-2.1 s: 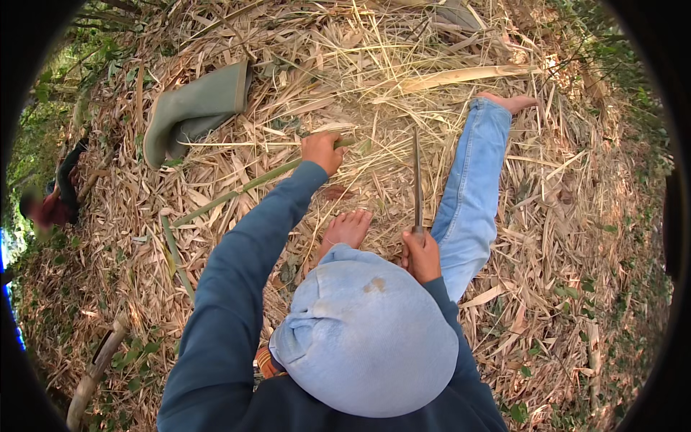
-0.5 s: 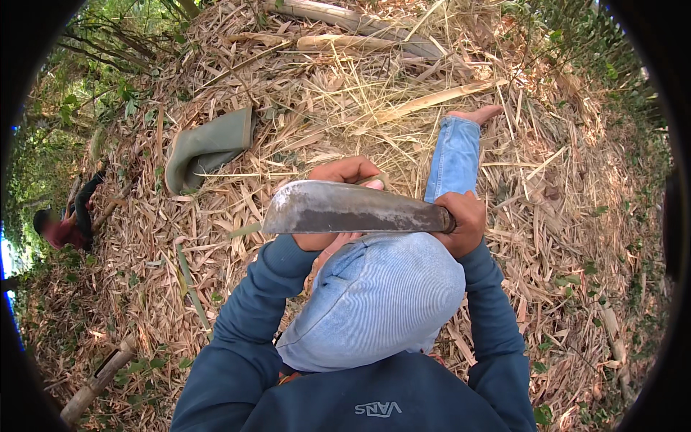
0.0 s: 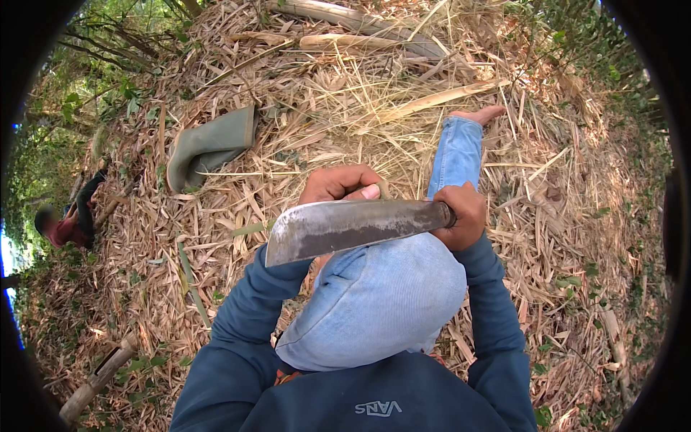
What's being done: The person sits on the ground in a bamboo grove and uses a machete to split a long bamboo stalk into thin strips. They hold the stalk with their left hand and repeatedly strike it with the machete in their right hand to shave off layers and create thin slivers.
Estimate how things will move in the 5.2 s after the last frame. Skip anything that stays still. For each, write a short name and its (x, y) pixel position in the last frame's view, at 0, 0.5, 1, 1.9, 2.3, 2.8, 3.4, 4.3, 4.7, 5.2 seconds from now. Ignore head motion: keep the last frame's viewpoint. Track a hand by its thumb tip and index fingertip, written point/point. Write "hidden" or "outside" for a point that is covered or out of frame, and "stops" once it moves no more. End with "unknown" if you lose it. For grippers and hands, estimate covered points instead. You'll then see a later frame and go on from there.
steel machete: (362, 225) (366, 219) (365, 232) (358, 224) (360, 233) (361, 240) (391, 159) (363, 203) (361, 207) (363, 226)
split green bamboo strip: (260, 227) (265, 225) (273, 224) (249, 225) (270, 218) (266, 221) (254, 243) (247, 219) (249, 218) (273, 213)
left hand: (378, 185)/(379, 195) (384, 183)/(381, 195) (374, 191)/(376, 200) (364, 190)/(362, 196) (371, 197)/(369, 197) (364, 201)/(360, 212) (336, 274)/(341, 268) (373, 176)/(372, 178) (368, 177)/(373, 184) (355, 195)/(360, 197)
right hand: (421, 214)/(439, 207) (424, 215)/(442, 207) (420, 212)/(434, 205) (427, 217)/(441, 210) (431, 215)/(444, 209) (428, 219)/(441, 208) (442, 190)/(456, 192) (426, 216)/(446, 213) (426, 215)/(445, 212) (430, 206)/(442, 203)

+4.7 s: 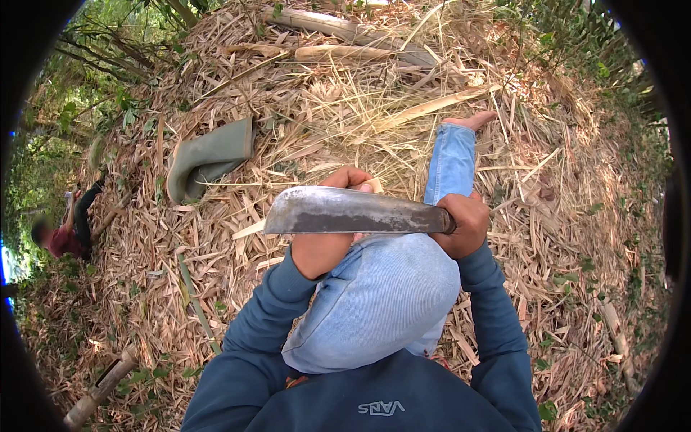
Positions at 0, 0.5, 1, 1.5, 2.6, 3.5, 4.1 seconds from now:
steel machete: (362, 214) (364, 232) (374, 210) (364, 220) (382, 192) (351, 209) (387, 179)
split green bamboo strip: (257, 227) (280, 222) (269, 219) (261, 221) (270, 211) (252, 254) (240, 285)
left hand: (369, 185)/(374, 191) (358, 202)/(362, 204) (356, 189)/(362, 185) (361, 195)/(362, 199) (351, 192)/(358, 178) (343, 209)/(352, 194) (319, 294)/(326, 291)
right hand: (424, 220)/(442, 215) (428, 211)/(439, 207) (431, 225)/(446, 221) (427, 223)/(443, 217) (433, 228)/(444, 225) (411, 221)/(430, 214) (432, 208)/(444, 204)

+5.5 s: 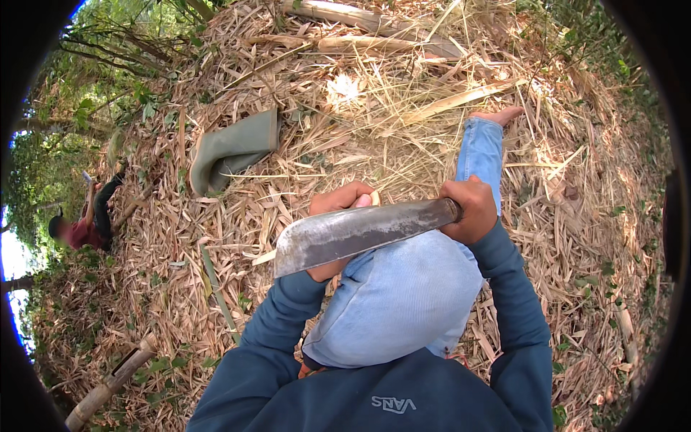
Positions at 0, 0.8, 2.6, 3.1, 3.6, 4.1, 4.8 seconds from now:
steel machete: (368, 229) (398, 207) (390, 223) (391, 240) (481, 175) (392, 194) (392, 211)
split green bamboo strip: (268, 256) (291, 212) (312, 204) (302, 206) (353, 185) (331, 209) (304, 239)
left hand: (368, 193)/(372, 208) (399, 190)/(398, 191) (394, 194)/(397, 198) (385, 211)/(385, 210) (352, 195)/(356, 190) (390, 183)/(415, 154) (388, 206)/(409, 178)
right hand: (431, 213)/(448, 203) (459, 222)/(475, 220) (458, 211)/(472, 200) (462, 210)/(471, 201) (485, 222)/(493, 226) (454, 219)/(472, 219) (465, 213)/(476, 210)

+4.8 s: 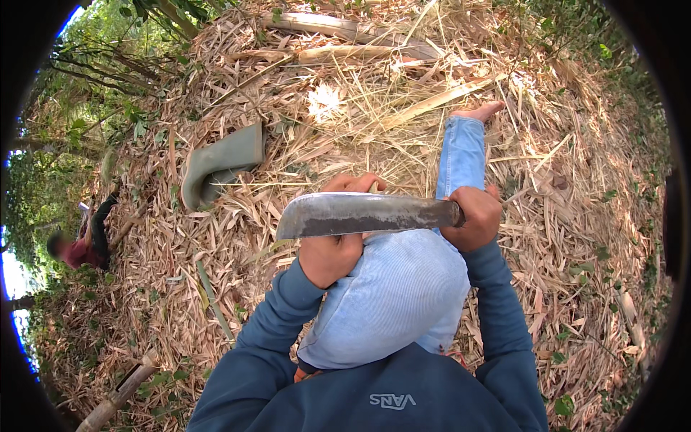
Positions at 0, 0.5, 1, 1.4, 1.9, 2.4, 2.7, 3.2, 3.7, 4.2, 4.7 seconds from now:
steel machete: (370, 214) (519, 182) (474, 190) (470, 193) (339, 240) (353, 227) (350, 227) (357, 227) (358, 223) (358, 216) (373, 214)
split green bamboo strip: (283, 244) (323, 211) (331, 191) (316, 213) (336, 217) (338, 210) stops
left hand: (361, 208)/(378, 180) (311, 210)/(329, 197) (289, 204)/(282, 191) (281, 250)/(275, 243) (296, 277)/(299, 279) (296, 278)/(296, 276) (301, 277)/(303, 281) (304, 276)/(304, 281) (303, 276)/(304, 281) (301, 270)/(303, 276) (299, 270)/(301, 276)
right hand: (443, 209)/(453, 205) (493, 232)/(495, 239) (458, 243)/(463, 249) (458, 246)/(464, 251) (379, 258)/(389, 249) (390, 250)/(398, 243) (388, 254)/(394, 245) (398, 247)/(405, 238) (395, 245)/(401, 236) (395, 242)/(400, 233) (395, 235)/(402, 229)

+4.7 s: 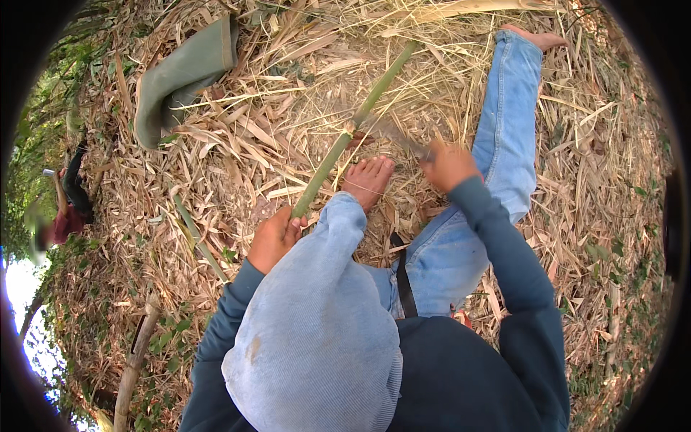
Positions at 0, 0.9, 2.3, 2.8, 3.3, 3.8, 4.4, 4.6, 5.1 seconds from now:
steel machete: (394, 134) (360, 134) (372, 132) (409, 76) (349, 158) (388, 100) (405, 86) (337, 181) (374, 119)
split green bamboo strip: (352, 126) (325, 125) (327, 139) (334, 141) (322, 138) (330, 141) stops
left hand: (296, 218)/(300, 224) (281, 198)/(283, 193) (276, 215)/(286, 220) (304, 216)/(308, 211) (377, 181)/(384, 165) (387, 171)/(386, 162) (385, 176)/(385, 164) stops
right hand: (422, 167)/(431, 159) (398, 177)/(411, 177) (420, 164)/(425, 152) (433, 121)/(440, 120) (413, 173)/(417, 162) (423, 141)/(431, 134) (432, 132)/(439, 127) (406, 177)/(412, 168) (418, 153)/(426, 143)

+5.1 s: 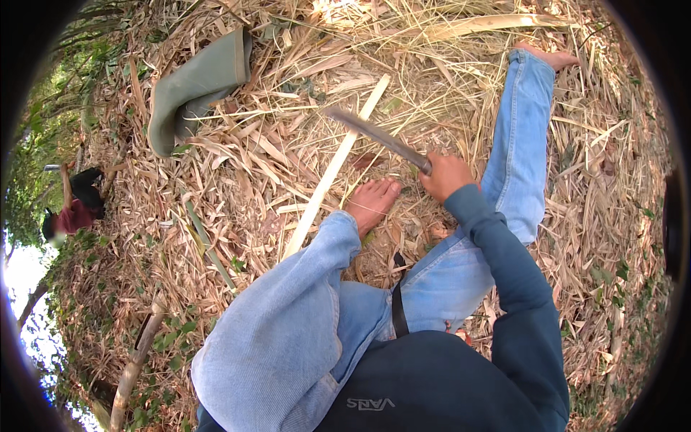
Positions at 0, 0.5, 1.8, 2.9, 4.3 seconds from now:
steel machete: (381, 138) (413, 101) (392, 128) (363, 169) (373, 145)
right hand: (425, 173)/(432, 163) (441, 144)/(448, 139) (427, 169)/(433, 161) (415, 203)/(421, 190) (420, 190)/(428, 181)

